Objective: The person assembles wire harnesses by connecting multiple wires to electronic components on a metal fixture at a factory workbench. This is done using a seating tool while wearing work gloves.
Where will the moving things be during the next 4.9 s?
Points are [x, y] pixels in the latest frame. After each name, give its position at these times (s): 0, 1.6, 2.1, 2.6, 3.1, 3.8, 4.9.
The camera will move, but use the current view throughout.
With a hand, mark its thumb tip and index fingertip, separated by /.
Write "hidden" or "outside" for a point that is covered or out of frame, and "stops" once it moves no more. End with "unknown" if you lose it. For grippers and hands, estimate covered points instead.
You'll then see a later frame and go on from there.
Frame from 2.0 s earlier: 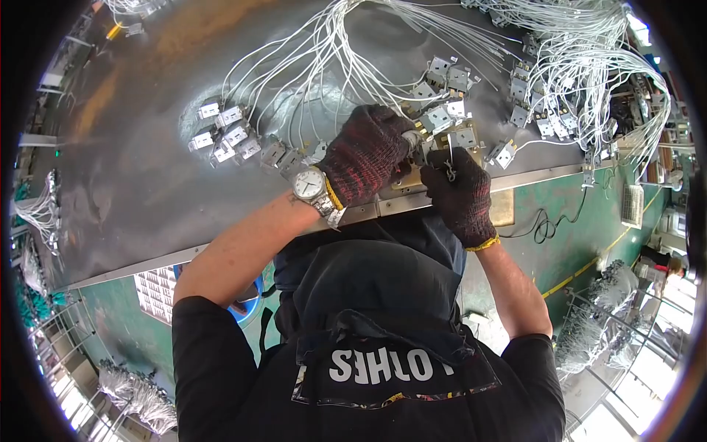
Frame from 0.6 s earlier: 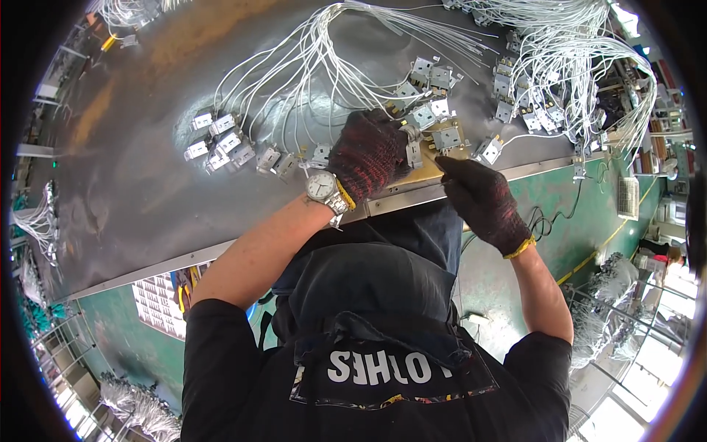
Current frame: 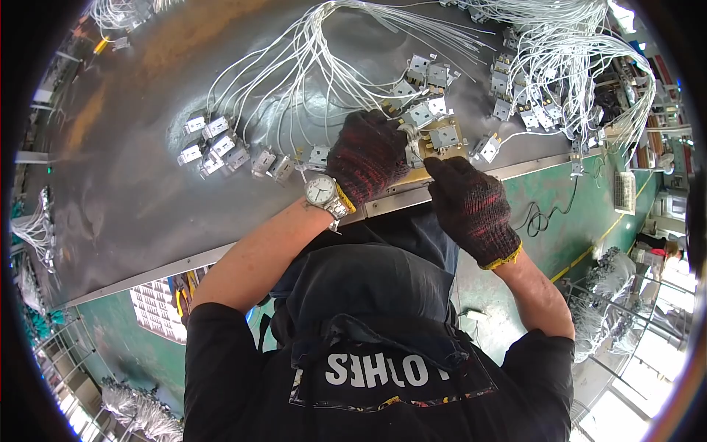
small metal seating tool: [426, 165] [413, 127] [440, 149] [435, 150] [427, 163] [433, 172] [457, 161]
metal component with white wire: hidden [381, 122] [405, 146] [402, 144] [412, 142] [415, 151] [370, 166]
left hand: [406, 155]/[402, 135] [367, 156]/[356, 140] [379, 173]/[388, 141] [388, 181]/[393, 136] [399, 170]/[405, 137] [405, 160]/[406, 144] [387, 195]/[363, 159]
right hand: [437, 186]/[430, 161] [393, 137]/[393, 135] [416, 159]/[422, 156] [413, 161]/[419, 156] [409, 168]/[413, 164] [447, 186]/[437, 167] [451, 168]/[457, 148]

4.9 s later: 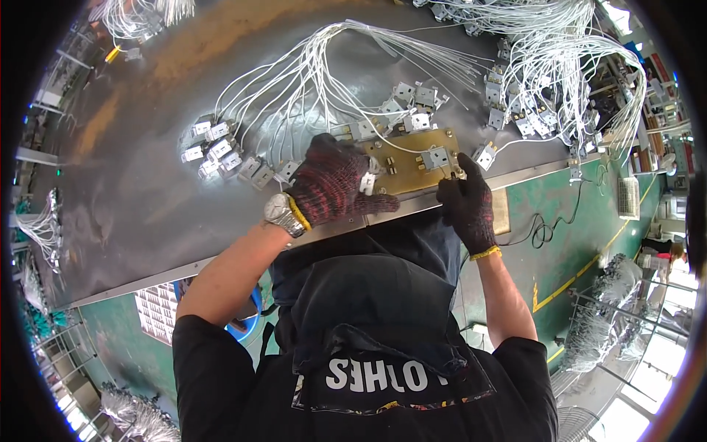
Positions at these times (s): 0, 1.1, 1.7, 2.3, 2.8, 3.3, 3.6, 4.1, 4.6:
small metal seating tool: [454, 171] [424, 167] [426, 171] [423, 173] hidden hidden hidden hidden [413, 158]
metal component with white wire: [434, 158] [397, 157] [408, 160] [408, 156] [411, 158] [359, 195] [377, 208] stops
metal component with white wire: hidden hidden hidden hidden hidden hidden [338, 152] [342, 137] [374, 139]
left hand: [385, 205]/[362, 170] [382, 191]/[379, 159] [403, 171]/[405, 149] [403, 169]/[405, 153] [405, 173]/[402, 157] [374, 224]/[343, 187] [327, 206]/[313, 193] [338, 159]/[328, 153] [362, 153]/[352, 139]
right hand: [448, 178]/[454, 159] [411, 176]/[416, 168] [425, 187]/[424, 164] [440, 194]/[430, 172] [441, 187]/[433, 166] [368, 133]/[366, 109] [401, 100]/[395, 90] [410, 118]/[407, 95] [399, 174]/[403, 153]

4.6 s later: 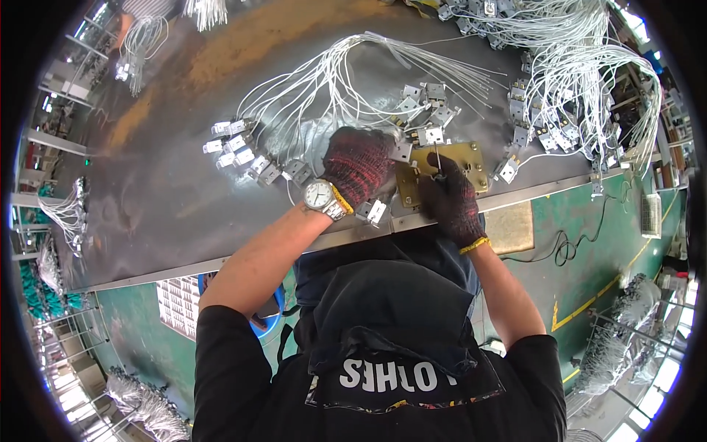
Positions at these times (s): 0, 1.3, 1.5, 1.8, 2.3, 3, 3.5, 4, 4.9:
small metal seating tool: [437, 169] [443, 177] [442, 180] [465, 190] [450, 183] [470, 185] [453, 138] [458, 160] [447, 182]
metal component with white wire: [400, 149] [417, 164] [432, 160] [439, 171] [439, 170] [422, 168] hidden hidden hidden
metal component with white wire: [430, 135] [430, 135] [430, 135] [430, 135] [430, 135] [430, 135] [435, 136] [420, 155] [433, 166]
left hand: [389, 163]/[379, 149] [419, 193]/[419, 160] [425, 188]/[425, 165] [427, 186]/[430, 166] [428, 183]/[433, 165] [424, 187]/[418, 165] [411, 179]/[396, 161] [406, 196]/[397, 167] [429, 184]/[422, 173]
right hand: [423, 184]/[428, 164] [430, 186]/[438, 178] [430, 188]/[437, 179] [460, 201]/[459, 177] [463, 199]/[455, 181] [463, 194]/[466, 173] [449, 146]/[456, 130] [440, 170]/[438, 165] [446, 194]/[443, 176]

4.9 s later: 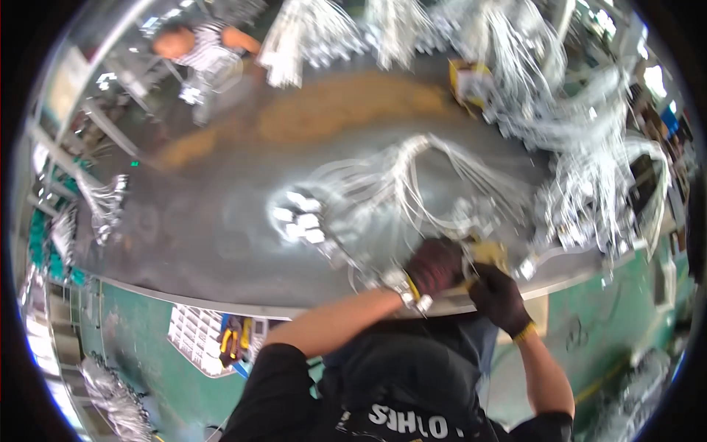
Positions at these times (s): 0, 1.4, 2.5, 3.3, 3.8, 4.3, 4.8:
small metal seating tool: [474, 273] [478, 271] hidden hidden [487, 239] [479, 246] [494, 256]
left hand: [457, 273]/[452, 263] [459, 268]/[460, 253] [442, 291]/[438, 285] [448, 289]/[435, 269] [437, 286]/[427, 269] [429, 287]/[423, 272] [427, 289]/[430, 265]
right hand: [472, 284]/[471, 268] [487, 285]/[482, 271] [500, 210]/[496, 200] [485, 232]/[482, 233] [478, 250]/[481, 232] [470, 259]/[473, 241] [478, 265]/[479, 260]

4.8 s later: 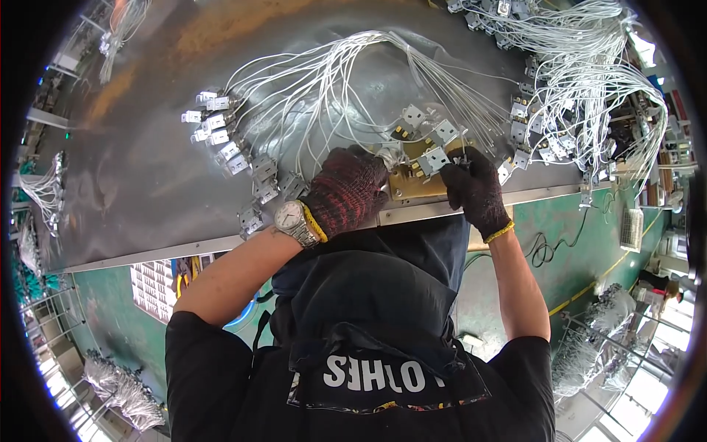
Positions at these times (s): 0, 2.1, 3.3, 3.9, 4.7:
small metal seating tool: [463, 158] hidden [458, 164] [418, 179] [446, 185]
metal component with white wire: [390, 156] hidden [422, 162] [418, 148] [433, 166]
left hand: [382, 195]/[384, 166] [364, 149]/[353, 141] [407, 196]/[406, 156] [414, 185]/[416, 154] [423, 178]/[426, 160]
right hand: [444, 167]/[445, 162] [424, 145]/[424, 142] [439, 171]/[440, 165] [418, 188]/[421, 175] [457, 202]/[453, 181]

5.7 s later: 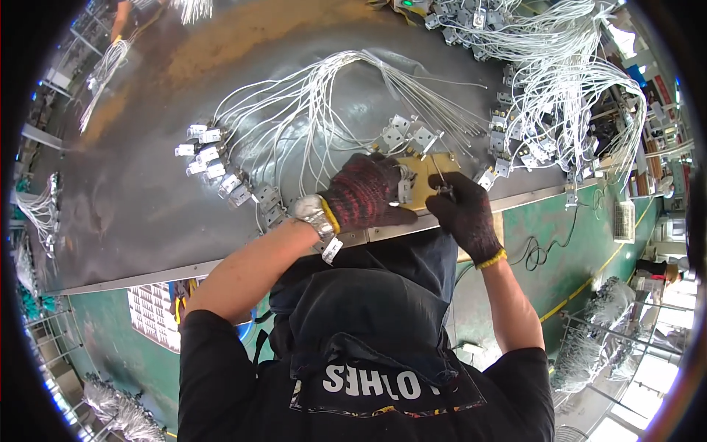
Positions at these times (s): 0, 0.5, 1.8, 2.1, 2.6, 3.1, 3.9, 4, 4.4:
small metal seating tool: [443, 185] [407, 151] [419, 183] [421, 193] [426, 195] [434, 187] [446, 175] [448, 167] [442, 168]
metal component with white wire: [392, 136] [378, 147] [398, 167] [410, 177] [415, 179] [416, 174] [396, 185] [386, 188] hidden
left hand: [408, 207]/[397, 179] [384, 210]/[351, 178] [403, 203]/[395, 172] [411, 194]/[409, 172] [403, 196]/[411, 172] [404, 191]/[404, 169] [408, 212]/[393, 179] [405, 216]/[384, 187] [387, 212]/[373, 190]
right hand: [431, 198]/[431, 182] [392, 157]/[396, 142] [411, 194]/[416, 187] [420, 203]/[418, 186] [439, 216]/[431, 192] [434, 208]/[426, 186] [437, 184]/[440, 167] [434, 175]/[438, 158] [439, 140]/[449, 119]

